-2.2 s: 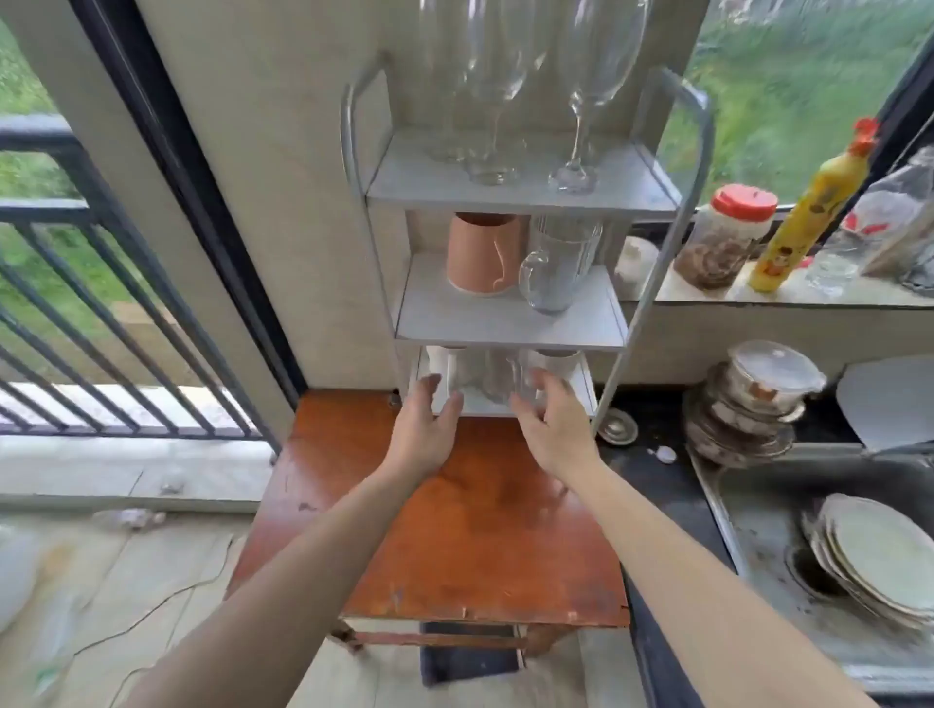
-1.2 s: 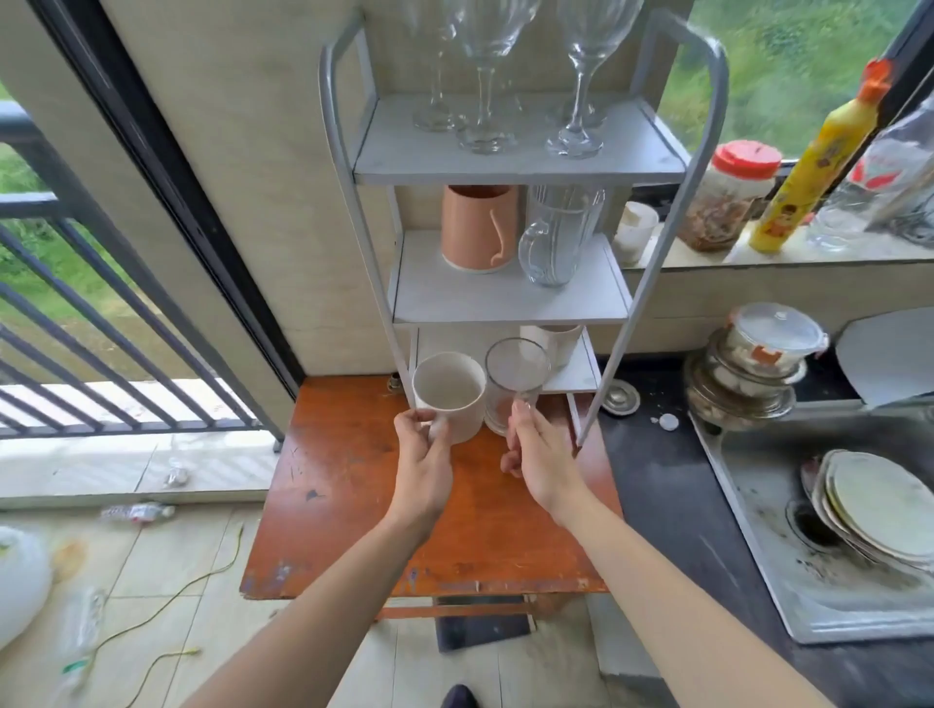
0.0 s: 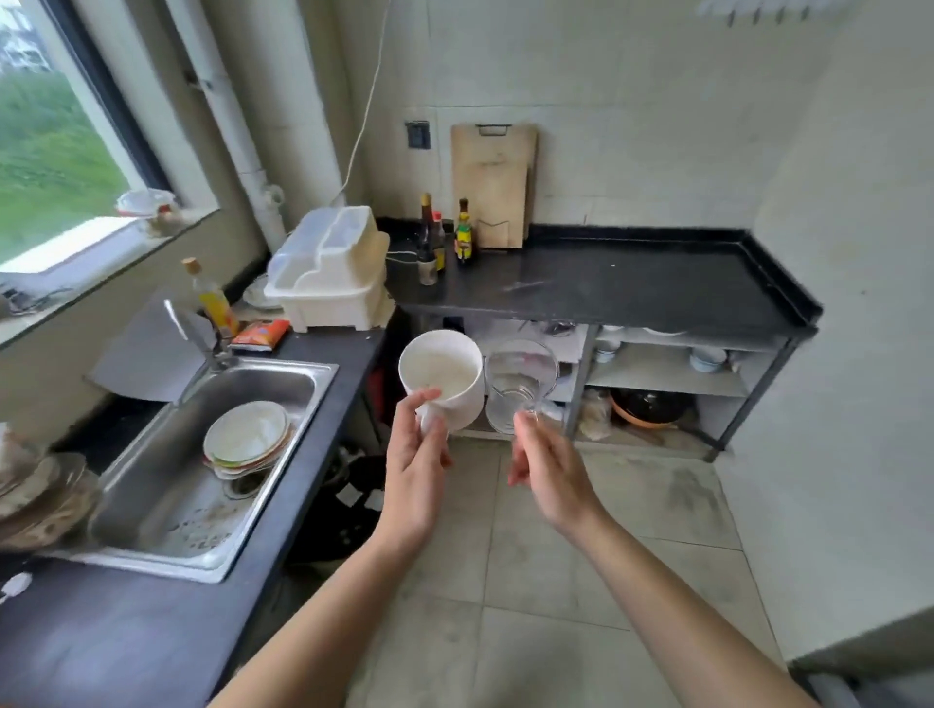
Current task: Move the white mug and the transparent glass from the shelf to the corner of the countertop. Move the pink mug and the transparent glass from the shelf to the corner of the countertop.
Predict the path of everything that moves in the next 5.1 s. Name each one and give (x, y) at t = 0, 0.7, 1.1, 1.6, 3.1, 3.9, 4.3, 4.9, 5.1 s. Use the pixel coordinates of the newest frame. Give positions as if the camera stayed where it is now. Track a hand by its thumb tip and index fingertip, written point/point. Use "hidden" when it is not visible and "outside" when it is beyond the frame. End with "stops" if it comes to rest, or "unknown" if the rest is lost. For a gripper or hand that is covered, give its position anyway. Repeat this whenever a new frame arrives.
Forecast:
white mug: (442, 377) (649, 212) (717, 193) (752, 172) (735, 217) (768, 172) hidden hidden hidden
smooth clear glass mug: (520, 384) (697, 235) (760, 219) (792, 198) (760, 220) (789, 168) hidden hidden hidden
left hand: (438, 414)/(447, 394) (632, 251)/(643, 245) (697, 224)/(707, 221) (732, 201)/(739, 195) (725, 242)/(731, 236) (665, 148)/(648, 136) (611, 165)/(586, 148) (485, 337)/(427, 336) (425, 439)/(342, 472)
right hand: (517, 414)/(523, 455) (699, 263)/(687, 290) (758, 242)/(745, 264) (789, 215)/(778, 236) (756, 233)/(747, 243) (688, 155)/(691, 144) (618, 157)/(607, 133) (463, 305)/(420, 264) (396, 377)/(339, 340)

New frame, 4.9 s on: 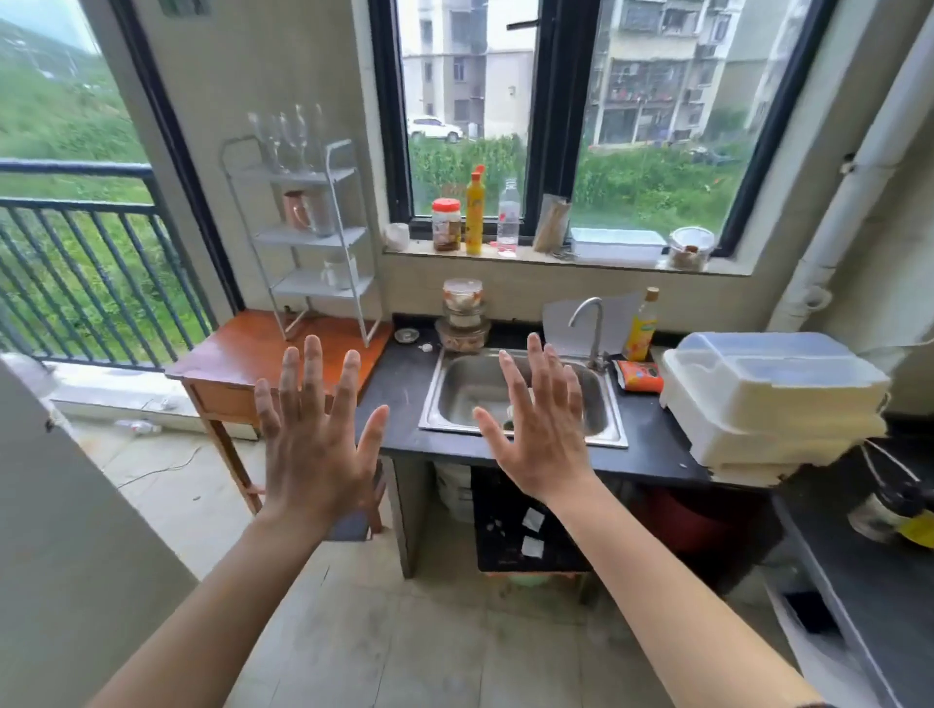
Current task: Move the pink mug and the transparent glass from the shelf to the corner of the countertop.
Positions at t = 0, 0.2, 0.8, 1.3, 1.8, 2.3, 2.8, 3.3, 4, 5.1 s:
pink mug: (296, 209) (296, 209) (296, 209) (296, 209) (296, 209) (278, 222) (261, 226) (249, 241) (354, 273) outside
ribbed clear glass mug: (320, 212) (320, 212) (320, 212) (320, 212) (320, 212) (300, 221) (297, 224) (294, 241) (401, 297) hidden
left hand: (378, 412)/(347, 360) (296, 400)/(266, 358) (246, 248)/(218, 225) (250, 233)/(234, 213) (259, 214)/(264, 209) (261, 208)/(274, 212) (244, 217)/(244, 222) (229, 239)/(230, 244) (331, 266)/(332, 279) outside
right hand: (477, 413)/(504, 358) (392, 390)/(414, 343) (307, 256)/(325, 227) (284, 238)/(298, 221) (278, 231)/(275, 217) (280, 221)/(276, 221) (290, 217)/(281, 225) (284, 244)/(272, 248) (374, 305)/(357, 319) unknown

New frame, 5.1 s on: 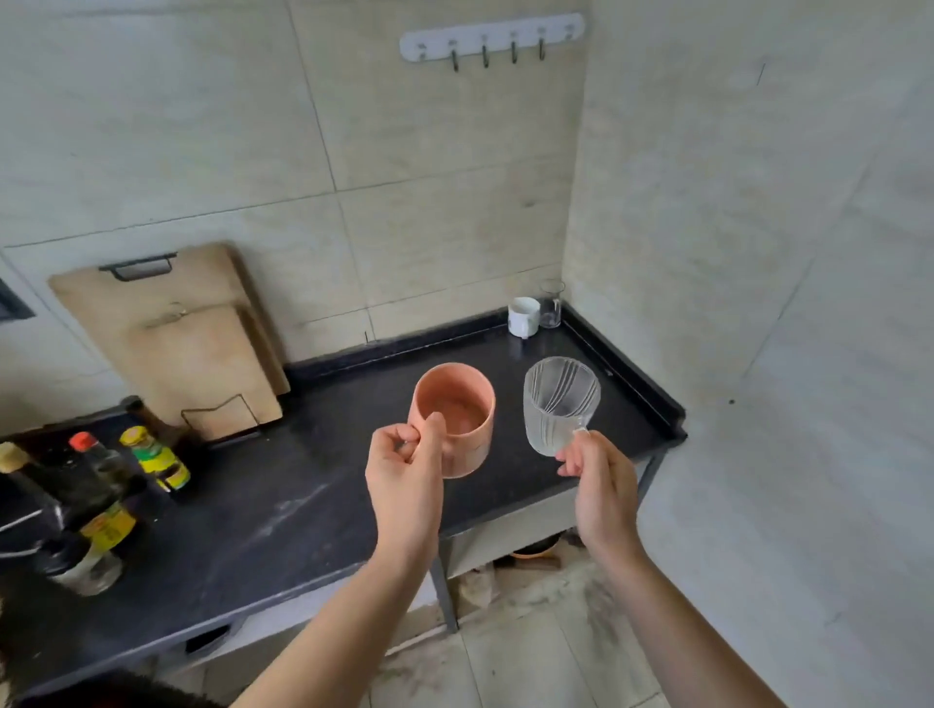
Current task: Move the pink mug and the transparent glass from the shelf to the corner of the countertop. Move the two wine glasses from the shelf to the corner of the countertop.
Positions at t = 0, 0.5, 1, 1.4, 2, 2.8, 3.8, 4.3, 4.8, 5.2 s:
pink mug: (454, 418) (536, 333) (546, 324) (549, 332) (544, 340) stops
ribbed clear glass mug: (559, 404) (591, 320) (590, 313) (581, 321) (575, 326) stops
left hand: (433, 415)/(421, 440) (521, 329)/(511, 332) (539, 328)/(530, 330) (544, 334)/(534, 338) (532, 299)/(517, 299) (302, 302)/(222, 272) unknown
right hand: (583, 438)/(582, 472) (604, 327)/(602, 342) (598, 328)/(597, 331) (586, 333)/(581, 341) (587, 305)/(592, 303) (356, 252)/(333, 201) unknown

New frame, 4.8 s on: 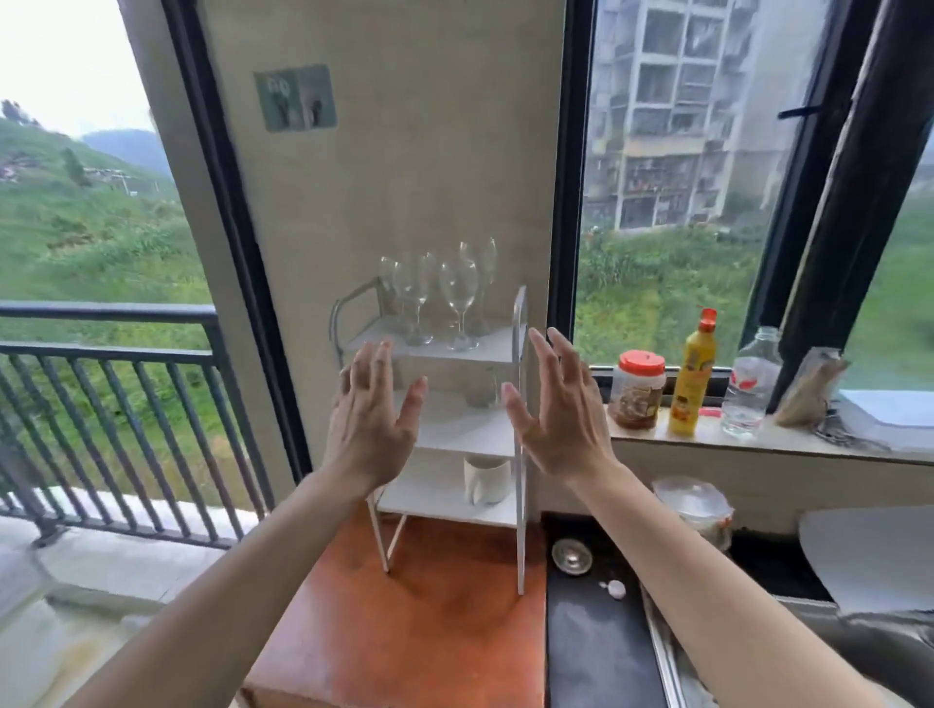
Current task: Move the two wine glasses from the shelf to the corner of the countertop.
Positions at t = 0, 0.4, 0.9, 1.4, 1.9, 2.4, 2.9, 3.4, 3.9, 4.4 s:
clear wine glass: (416, 293) (416, 293) (415, 279) (378, 276) (451, 380) (904, 600) hidden hidden hidden hidden
clear wine glass: (460, 298) (460, 298) (458, 287) (451, 278) (552, 406) outside hidden hidden hidden hidden
left hand: (421, 378)/(387, 338) (399, 279)/(374, 259) (404, 254)/(408, 273) (357, 244)/(387, 262) (439, 360)/(469, 373) (922, 555)/outside unknown
right hand: (507, 384)/(536, 332) (448, 280)/(481, 242) (450, 258)/(486, 252) (450, 246)/(456, 245) (538, 380)/(550, 369) outside unknown

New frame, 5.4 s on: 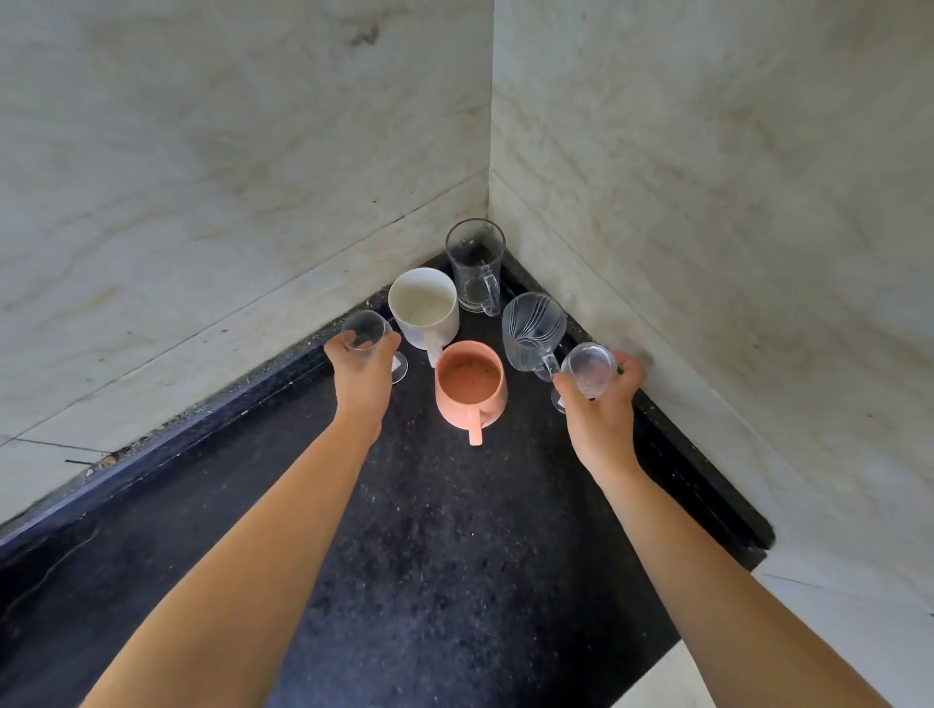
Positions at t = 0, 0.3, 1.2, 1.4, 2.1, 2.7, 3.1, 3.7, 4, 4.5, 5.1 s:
left hand: (400, 336)/(359, 334) (396, 342)/(338, 328) unknown
right hand: (553, 377)/(604, 353) (548, 396)/(619, 350) unknown

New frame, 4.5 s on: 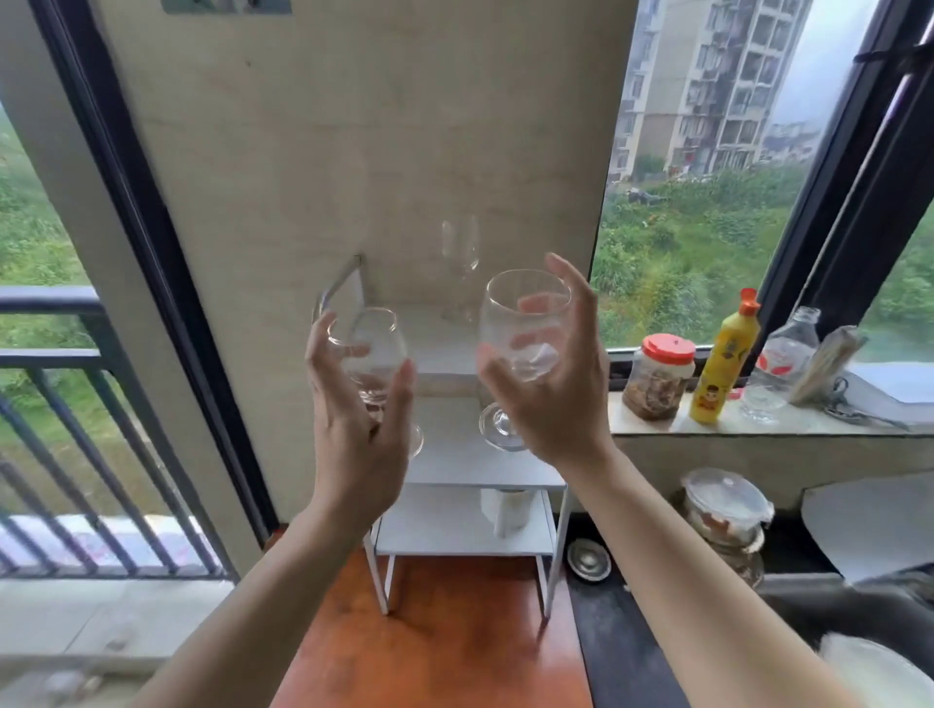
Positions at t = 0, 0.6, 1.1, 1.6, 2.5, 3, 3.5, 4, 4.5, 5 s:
clear wine glass: (374, 368) (602, 622) hidden hidden hidden hidden hidden hidden hidden hidden
clear wine glass: (522, 343) (745, 691) hidden hidden hidden hidden hidden hidden hidden hidden
left hand: (409, 362)/(340, 311) (657, 659)/(589, 551) unknown
right hand: (485, 345)/(546, 263) outside/(765, 628) unknown

